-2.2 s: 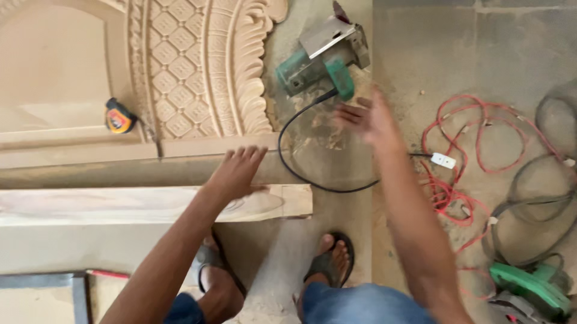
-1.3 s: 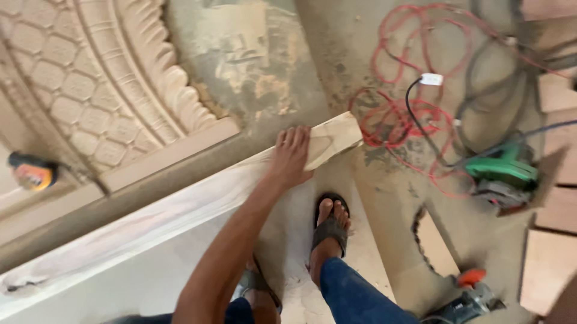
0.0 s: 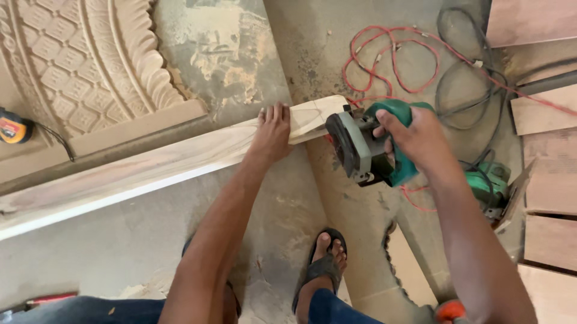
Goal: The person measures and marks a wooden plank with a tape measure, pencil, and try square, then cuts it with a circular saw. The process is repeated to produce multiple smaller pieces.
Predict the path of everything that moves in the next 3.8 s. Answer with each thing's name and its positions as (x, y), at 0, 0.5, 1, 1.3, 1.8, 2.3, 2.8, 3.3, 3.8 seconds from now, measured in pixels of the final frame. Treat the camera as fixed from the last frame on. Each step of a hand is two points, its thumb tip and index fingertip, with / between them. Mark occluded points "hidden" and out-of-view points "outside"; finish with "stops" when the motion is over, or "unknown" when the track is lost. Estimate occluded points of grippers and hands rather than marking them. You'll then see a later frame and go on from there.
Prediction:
teal circular saw with silver base plate: (374, 144) (365, 127) (358, 128) (359, 128) stops
long pale wooden plank: (176, 164) (153, 166) (137, 166) (142, 165) (149, 165) (153, 165) (157, 161) stops
left hand: (290, 144)/(284, 106) (278, 128)/(283, 100) (280, 129)/(281, 96) (280, 129)/(283, 96) (285, 132)/(285, 98) stops
right hand: (380, 113)/(379, 120) (358, 92)/(359, 98) (354, 87)/(354, 97) (356, 92)/(357, 101) (356, 92)/(358, 95) (361, 92)/(362, 97) (361, 90)/(366, 100) stops

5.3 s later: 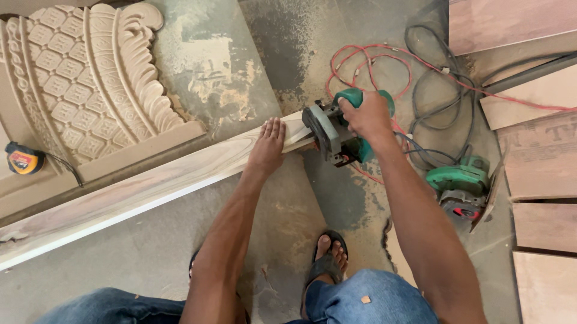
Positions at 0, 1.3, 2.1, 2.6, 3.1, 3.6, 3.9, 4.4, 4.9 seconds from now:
teal circular saw with silver base plate: (344, 128) (342, 123) (340, 120) (340, 119) (339, 117) (339, 114) (338, 112) (338, 110) (337, 90)
right hand: (339, 100)/(346, 110) (336, 96)/(345, 110) (334, 92)/(344, 105) (333, 90)/(344, 101) (333, 88)/(344, 97) (333, 85)/(343, 99) (333, 84)/(343, 98) (333, 84)/(340, 97) (345, 62)/(346, 69)

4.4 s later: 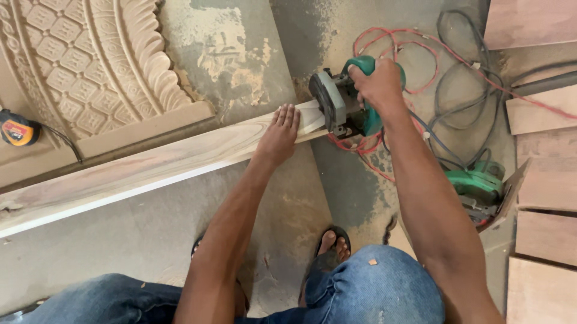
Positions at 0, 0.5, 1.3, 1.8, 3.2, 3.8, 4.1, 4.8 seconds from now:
teal circular saw with silver base plate: (353, 96) (353, 74) (363, 52) (356, 54) stops
long pale wooden plank: (167, 159) (166, 157) (204, 138) (183, 151) (160, 173) (153, 183) (134, 176) (124, 160)
small wooden offcut block: hidden hidden (323, 101) (312, 110) (206, 29) stops
left hand: (290, 136)/(295, 109) (292, 136)/(296, 108) (299, 139)/(293, 108) (295, 145)/(287, 111) (240, 157)/(230, 141) (241, 163)/(241, 143) (247, 152)/(246, 130) (246, 129)/(225, 117)
right hand: (350, 68)/(357, 82) (365, 44)/(365, 52) (395, 54)/(389, 54) (322, 116)/(316, 94) (307, 129)/(310, 112) (313, 137)/(319, 123) (316, 126)/(324, 115) (313, 108)/(316, 97)

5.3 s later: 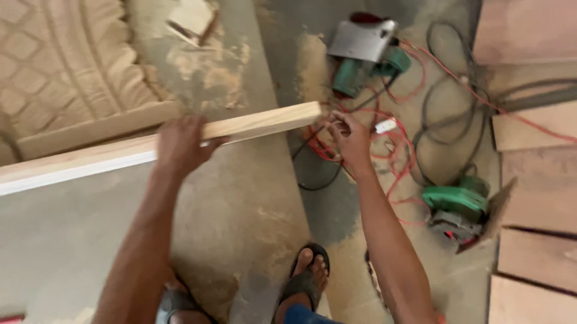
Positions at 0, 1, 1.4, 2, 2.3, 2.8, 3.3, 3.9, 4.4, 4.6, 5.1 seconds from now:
teal circular saw with silver base plate: (365, 52) (407, 153) (404, 241) (412, 234) stops
long pale wooden plank: (160, 148) (187, 135) (191, 139) (185, 136) (173, 142) (179, 151) (158, 149) (162, 193) (127, 175) stops
red pencil: (11, 319) (11, 319) (11, 319) (11, 319) (11, 319) (11, 319) (11, 319) (11, 319) outside outside outside
red extension cord with white socket: (379, 131) (379, 131) (379, 131) (379, 131) (396, 121) (277, 105) stops
left hand: (226, 144)/(202, 133) (235, 140)/(211, 127) (239, 140)/(216, 128) (247, 139)/(222, 124) (240, 140)/(217, 127) (284, 120)/(256, 106) (75, 148)/(63, 117) (14, 220)/(61, 228) (12, 284)/outside (14, 304)/(15, 318) (16, 166)/(24, 168)
right hand: (333, 124)/(337, 114) (426, 181)/(440, 173) (416, 267)/(429, 263) (351, 174)/(353, 160) (346, 140)/(346, 120) (351, 144)/(364, 128) (243, 168)/(239, 149) (261, 153)/(281, 146) (221, 99)/(225, 89) (113, 116)/(106, 97) (13, 164)/outside

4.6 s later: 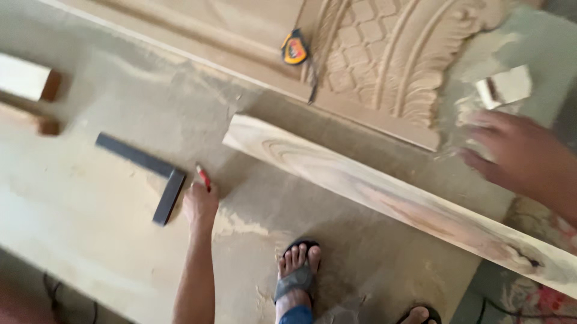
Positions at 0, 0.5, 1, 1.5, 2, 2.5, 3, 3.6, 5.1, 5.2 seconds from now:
long pale wooden plank: (401, 200) (401, 200) (401, 200) (401, 200) (401, 200) (401, 200) (446, 191) (433, 188) stops
red pencil: (204, 177) (360, 124) (424, 147) (404, 179) (435, 194) (447, 200) (522, 230) (418, 190) (440, 190) (433, 186)
yellow and black tape measure: (294, 49) (294, 49) (314, 26) (383, 166) (420, 188) (439, 192) (521, 220) (464, 201) (479, 206) (479, 206)
left hand: (216, 179)/(206, 187) (331, 110)/(328, 112) (320, 32)/(311, 35) (358, 151)/(364, 154) (240, 109)/(238, 115) (264, 117)/(259, 107) (374, 186)/(379, 163) (380, 192)/(389, 172) (365, 186)/(370, 165) (365, 186)/(370, 165)
right hand: (463, 155)/(470, 137) (357, 122)/(353, 109) (416, 136)/(413, 122) (369, 167)/(381, 149) (408, 185)/(422, 183) (420, 187)/(432, 189) (491, 215)/(505, 219) (406, 179)/(410, 167) (427, 184)/(424, 179) (418, 182)/(415, 179)

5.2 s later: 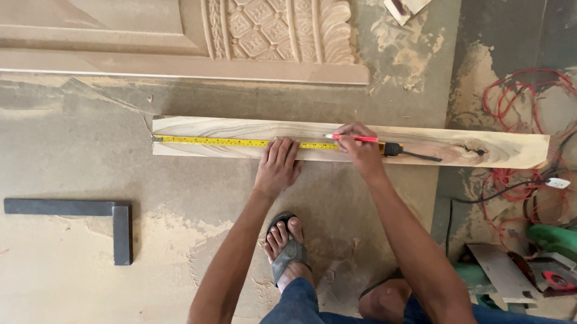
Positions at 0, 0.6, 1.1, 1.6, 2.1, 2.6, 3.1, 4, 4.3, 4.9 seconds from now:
long pale wooden plank: (352, 142) (352, 142) (352, 142) (352, 142) (354, 143) (357, 140) (371, 136) (366, 132) stops
red pencil: (353, 138) (341, 135) (339, 137) (339, 136) (341, 143) (344, 139) (362, 130) (352, 126) (348, 126) (346, 128)
left hand: (301, 161)/(296, 141) (301, 159)/(295, 139) (303, 160)/(296, 139) (301, 160)/(295, 138) (298, 163)/(291, 140) (301, 158)/(291, 127) (314, 154)/(305, 123) (306, 151)/(304, 131) stops
right hand: (342, 138)/(339, 136) (332, 138)/(325, 135) (328, 138)/(324, 136) (328, 136)/(323, 134) (329, 139)/(325, 136) (333, 136)/(329, 133) (351, 130)/(346, 126) (338, 128)/(332, 124) stops

